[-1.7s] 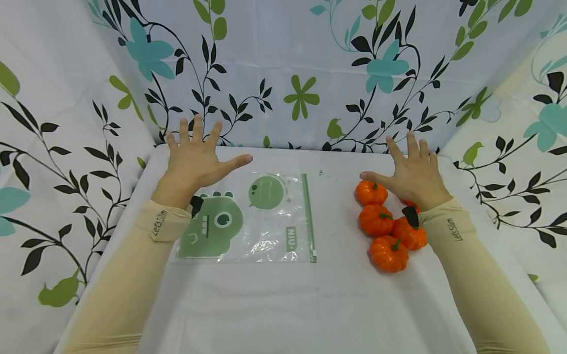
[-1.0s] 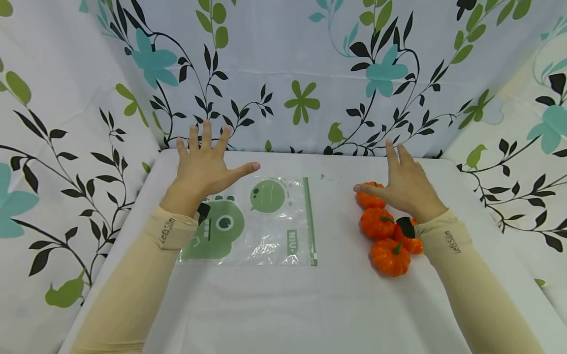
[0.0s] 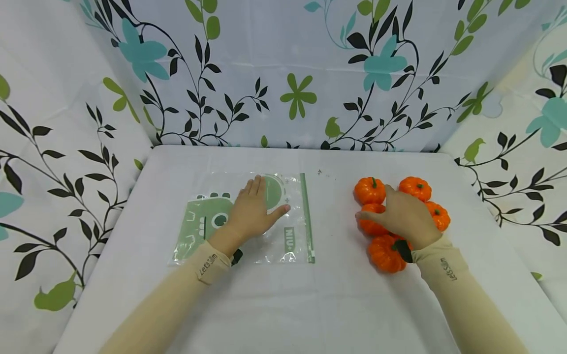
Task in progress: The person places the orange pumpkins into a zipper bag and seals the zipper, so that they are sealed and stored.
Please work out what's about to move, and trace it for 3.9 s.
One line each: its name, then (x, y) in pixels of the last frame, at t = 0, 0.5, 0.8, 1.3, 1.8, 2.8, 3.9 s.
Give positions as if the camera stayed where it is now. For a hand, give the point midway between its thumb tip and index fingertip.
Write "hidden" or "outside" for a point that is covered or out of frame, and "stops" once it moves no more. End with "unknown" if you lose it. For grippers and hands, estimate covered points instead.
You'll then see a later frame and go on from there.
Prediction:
clear zipper bag with green dinosaur print: (244, 218) (244, 218) (242, 216) (240, 217) (237, 216) (238, 209) (234, 208)
small orange pumpkin: (373, 219) (373, 219) (372, 219) (358, 220) (339, 220) (304, 210) (296, 216)
left hand: (272, 191) (296, 223) (300, 231) (290, 236) (284, 232) (275, 226) (282, 218)
right hand: (365, 207) (368, 229) (368, 224) (354, 219) (334, 220) (299, 208) (290, 215)

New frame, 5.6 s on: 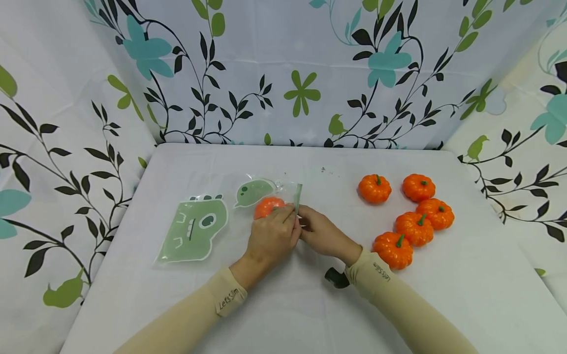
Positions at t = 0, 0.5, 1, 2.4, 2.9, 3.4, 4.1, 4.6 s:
small orange pumpkin: (270, 210) (269, 210) (261, 212) stops
small orange pumpkin: (392, 251) (392, 251) (392, 251) (392, 251) (392, 248) (390, 247) (351, 220) (315, 205)
right hand: (285, 218) (287, 212) (283, 216) (384, 226) (388, 245) (384, 247) (346, 220) (312, 206)

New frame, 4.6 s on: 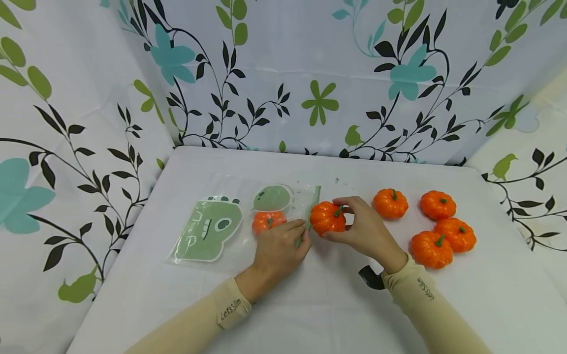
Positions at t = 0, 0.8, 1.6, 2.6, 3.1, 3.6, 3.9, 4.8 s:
small orange pumpkin: (269, 223) (269, 223) (260, 229) (246, 230) (233, 232) stops
small orange pumpkin: (328, 218) (307, 224) (295, 222) (274, 227) (258, 233) stops
right hand: (324, 219) (304, 223) (299, 222) (299, 229) (292, 234) (319, 227) (360, 215) (426, 251)

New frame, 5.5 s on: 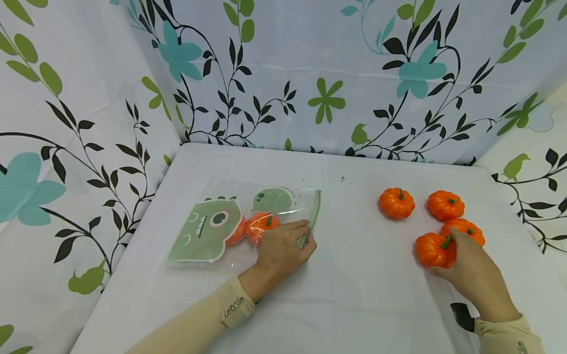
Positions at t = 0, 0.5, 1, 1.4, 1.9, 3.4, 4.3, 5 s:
small orange pumpkin: (263, 228) (263, 228) (263, 228) (263, 228) (263, 228) (252, 238) stops
small orange pumpkin: (435, 251) (397, 242) (334, 232) (320, 228) (311, 229) (287, 227) (286, 223) (281, 216)
right hand: (433, 251) (391, 243) (332, 230) (314, 229) (306, 230) (299, 228) (299, 222) (293, 220)

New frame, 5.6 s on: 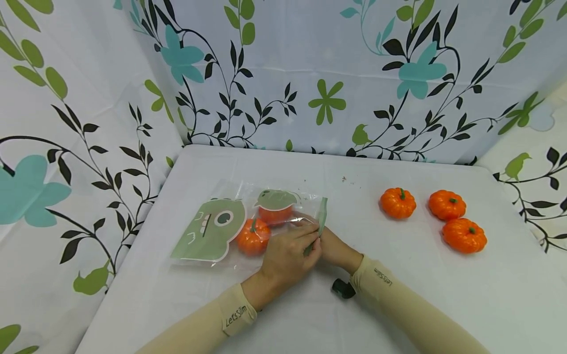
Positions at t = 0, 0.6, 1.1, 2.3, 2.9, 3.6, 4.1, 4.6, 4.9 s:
small orange pumpkin: (398, 203) (398, 203) (398, 203) (397, 202) (394, 204) (353, 217) (329, 227) (320, 230) (316, 229)
left hand: (314, 236) (311, 232) (308, 231) (305, 230) stops
right hand: (292, 228) (325, 221) (373, 199) (395, 201) (391, 202) (351, 214) (326, 225) (315, 229) (312, 229)

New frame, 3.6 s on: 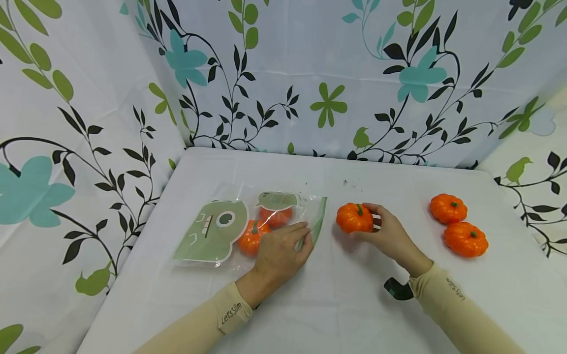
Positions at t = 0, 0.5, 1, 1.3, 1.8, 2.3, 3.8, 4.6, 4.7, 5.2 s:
small orange pumpkin: (276, 213) (276, 213) (276, 213) (276, 213) (276, 213) (276, 213) (265, 208) (256, 203) (253, 203) (243, 204)
small orange pumpkin: (354, 219) (330, 229) (322, 232) (317, 231) (316, 233) (307, 229) (291, 223) (283, 216) (281, 215) (273, 210)
right hand: (352, 217) (327, 227) (316, 231) (313, 231) (310, 233) (304, 229) (311, 226) (302, 226) (300, 224) (291, 216)

